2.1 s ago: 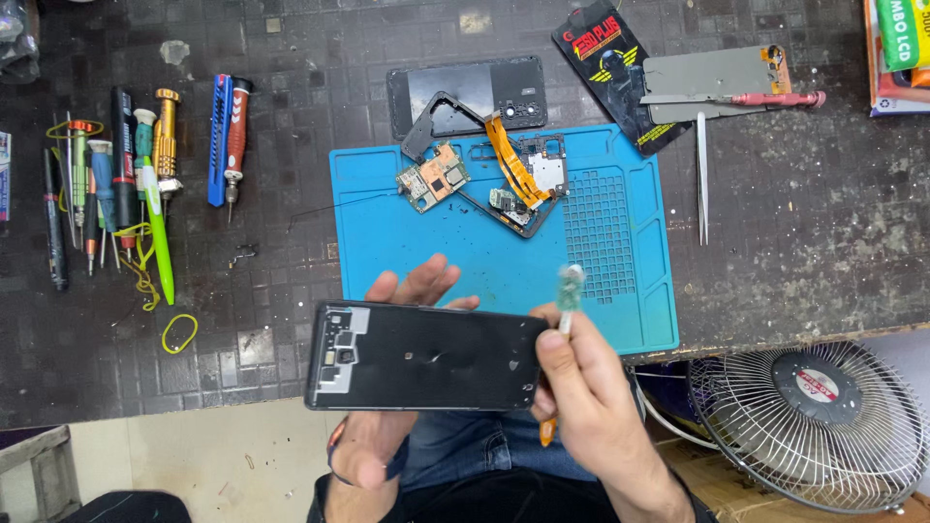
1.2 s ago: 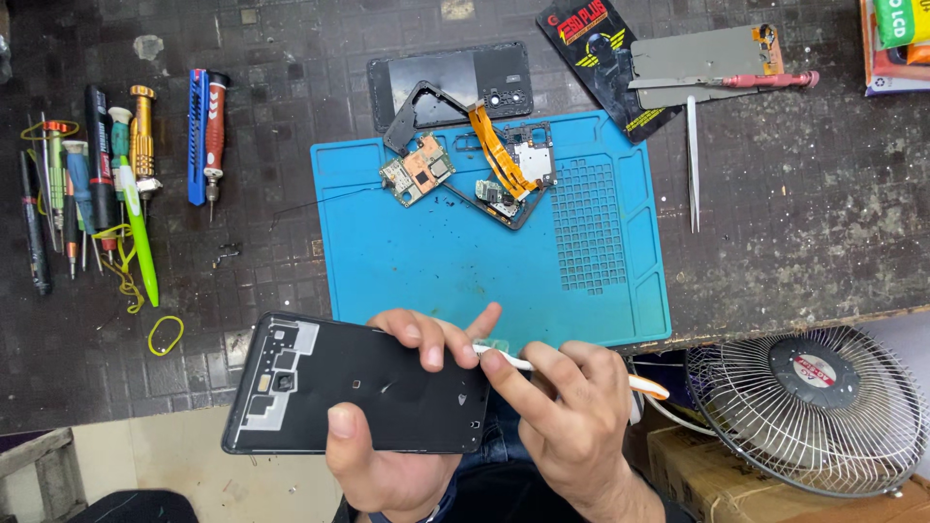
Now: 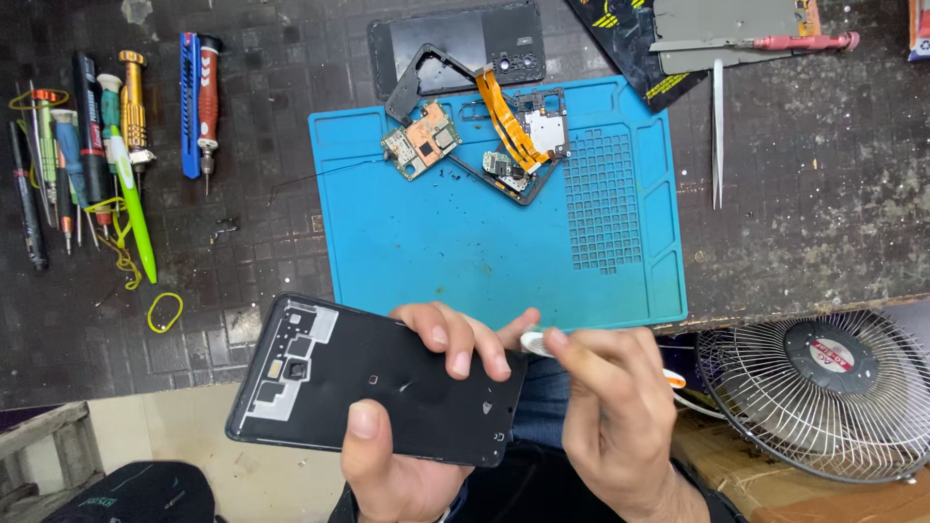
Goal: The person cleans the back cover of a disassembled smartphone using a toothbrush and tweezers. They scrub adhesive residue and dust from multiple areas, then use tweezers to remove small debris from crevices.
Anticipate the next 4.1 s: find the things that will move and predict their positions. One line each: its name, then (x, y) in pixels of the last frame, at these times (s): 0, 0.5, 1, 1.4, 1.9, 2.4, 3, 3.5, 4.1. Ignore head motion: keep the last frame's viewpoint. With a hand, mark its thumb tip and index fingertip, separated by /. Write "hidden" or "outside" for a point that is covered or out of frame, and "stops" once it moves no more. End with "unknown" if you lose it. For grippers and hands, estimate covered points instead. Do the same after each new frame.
black phone back cover with silver patch: (378, 381) (389, 387) (393, 396) (392, 316) (420, 266) (432, 262) stops
white and orange toothbrush: (599, 360) (594, 371) (572, 370) (636, 298) (804, 167) stops
silver metal tweezers: (718, 134) (718, 134) (718, 134) (718, 134) (718, 134) (787, 165) (584, 344) (570, 345) (570, 352)
left hand: (361, 404)/(444, 344) (386, 408)/(454, 348) (435, 431)/(466, 342) (415, 307)/(445, 253) (428, 245)/(408, 226) (449, 244)/(410, 233) stops
right hand: (568, 353)/(556, 331) (548, 365)/(549, 350) (524, 377)/(536, 347) (605, 288)/(613, 270) (719, 178)/(765, 154) (748, 220)/(762, 212) (531, 327)/(559, 321) (524, 324)/(550, 318) (525, 326)/(549, 322)

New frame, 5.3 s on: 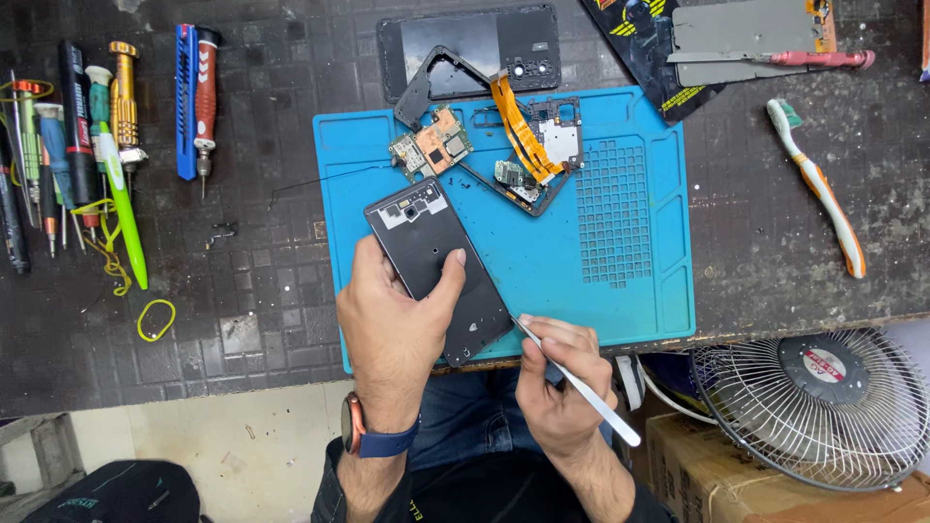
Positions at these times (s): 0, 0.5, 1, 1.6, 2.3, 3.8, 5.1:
silver metal tweezers: (577, 382) (577, 381) (531, 303) (508, 296) (502, 303) (607, 351) (589, 345)
right hand: (525, 337)/(554, 342) (525, 339)/(554, 341) (530, 324)/(534, 305) (506, 321)/(527, 319) (508, 323)/(529, 327) (560, 340)/(574, 323) (543, 326)/(560, 318)

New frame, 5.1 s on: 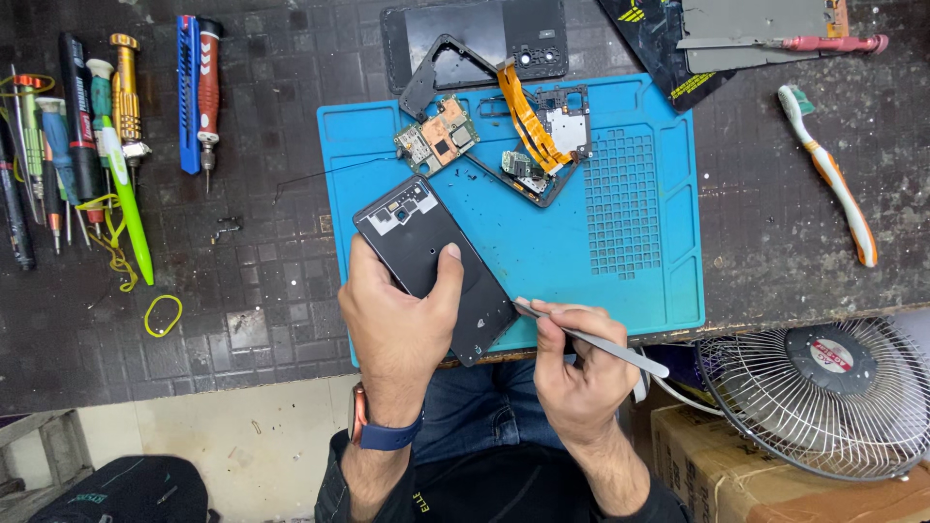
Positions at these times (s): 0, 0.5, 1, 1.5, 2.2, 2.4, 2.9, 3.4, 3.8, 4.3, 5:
silver metal tweezers: (593, 340) (599, 348) (599, 323) (521, 295) (519, 287) (522, 283) (582, 281) (533, 303) (528, 292) (614, 238) (636, 196)
right hand: (546, 320)/(563, 312) (548, 320)/(566, 312) (569, 317)/(569, 308) (514, 309)/(529, 299) (510, 305)/(530, 307) (512, 303)/(534, 307) (560, 303)/(573, 300) (518, 311)/(533, 298) (513, 304)/(532, 294) (604, 249)/(617, 249) (835, 213)/(856, 197)

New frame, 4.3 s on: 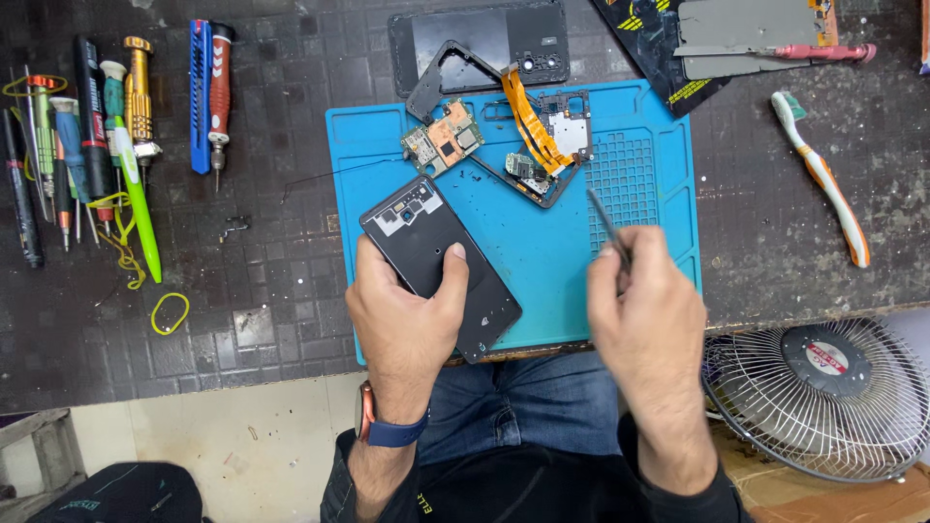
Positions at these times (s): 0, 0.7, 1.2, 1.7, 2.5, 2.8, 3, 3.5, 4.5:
white and orange toothbrush: (822, 176) (826, 189) (624, 365) (612, 356) (615, 351) (611, 359) (606, 351) (611, 361) (610, 350)
silver metal tweezers: (616, 241) (639, 201) stops
right hand: (606, 252)/(619, 252) (830, 217)/(849, 202) (621, 382)/(582, 336) (610, 375)/(565, 327) (609, 375)/(570, 328) (606, 380)/(570, 337) (604, 380)/(563, 328) (608, 388)/(564, 326) (611, 360)/(592, 311)

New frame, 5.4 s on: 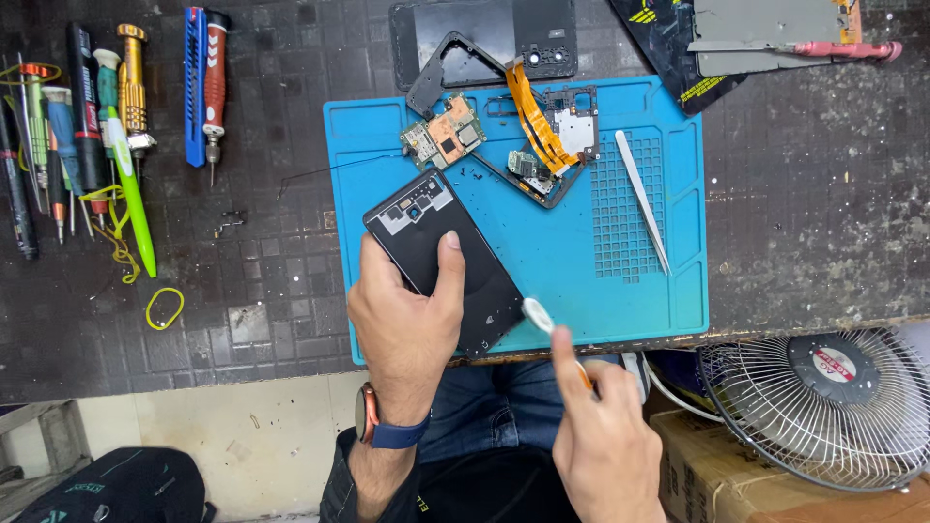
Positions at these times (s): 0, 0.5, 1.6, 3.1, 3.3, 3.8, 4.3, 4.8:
black phone back cover with silver patch: (445, 263) (467, 294) (470, 338) (402, 367) (396, 392) (438, 387) (460, 367) (467, 358)
white and orange toothbrush: (584, 378) (568, 410) (708, 261) (575, 429) (603, 458) (595, 413) (589, 405) (586, 416)
left hand: (451, 237)/(419, 239) (448, 243)/(450, 251) (469, 285)/(466, 305) (433, 419)/(465, 283) (429, 445)/(466, 307) (475, 453)/(500, 313) (488, 406)/(508, 307) (493, 391)/(512, 309)
right hand: (582, 405)/(565, 336) (567, 427)/(516, 406) (692, 258)/(682, 207) (579, 443)/(548, 383) (602, 465)/(595, 386) (583, 423)/(561, 380) (588, 428)/(563, 369) (592, 441)/(562, 367)

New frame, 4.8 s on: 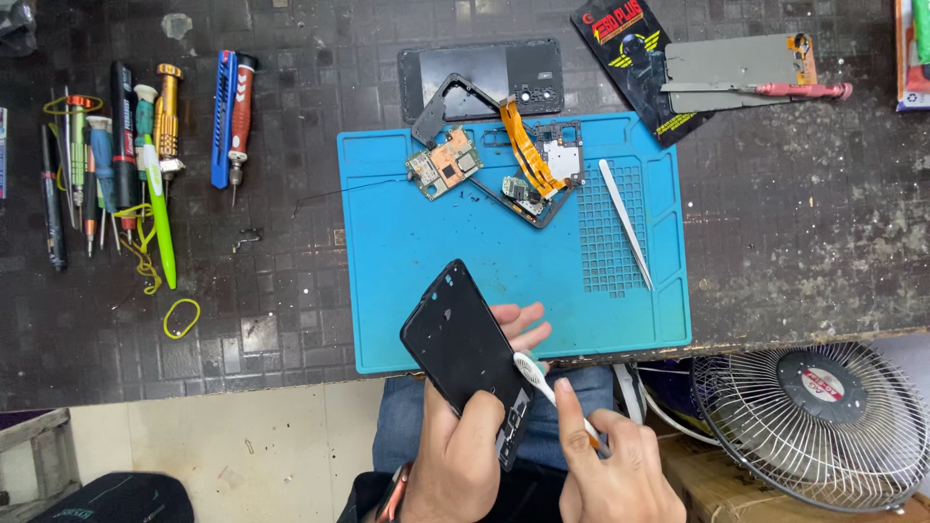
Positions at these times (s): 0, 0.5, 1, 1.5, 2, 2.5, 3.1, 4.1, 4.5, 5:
black phone back cover with silver patch: (466, 360) (459, 320) (468, 316) (470, 313) (473, 313) (476, 310) (492, 296) stops
white and orange toothbrush: (581, 424) (575, 405) (562, 375) (559, 378) (580, 408) (727, 304) (617, 364) (614, 367) (618, 368) (621, 383)
left hand: (491, 390)/(507, 315) (477, 351)/(502, 289) (479, 332)/(515, 286) (479, 328)/(515, 283) (480, 327)/(518, 283) (483, 311)/(519, 273) (500, 276)/(476, 267) (502, 280)/(480, 278) (503, 279)/(480, 272) (501, 278)/(476, 279)
right hand: (588, 450)/(557, 376) (571, 435)/(545, 356) (559, 407)/(546, 332) (556, 417)/(548, 335) (586, 449)/(560, 355) (718, 327)/(736, 262) (592, 367)/(559, 306) (570, 351)/(545, 311) (574, 354)/(542, 307) (568, 344)/(546, 311)

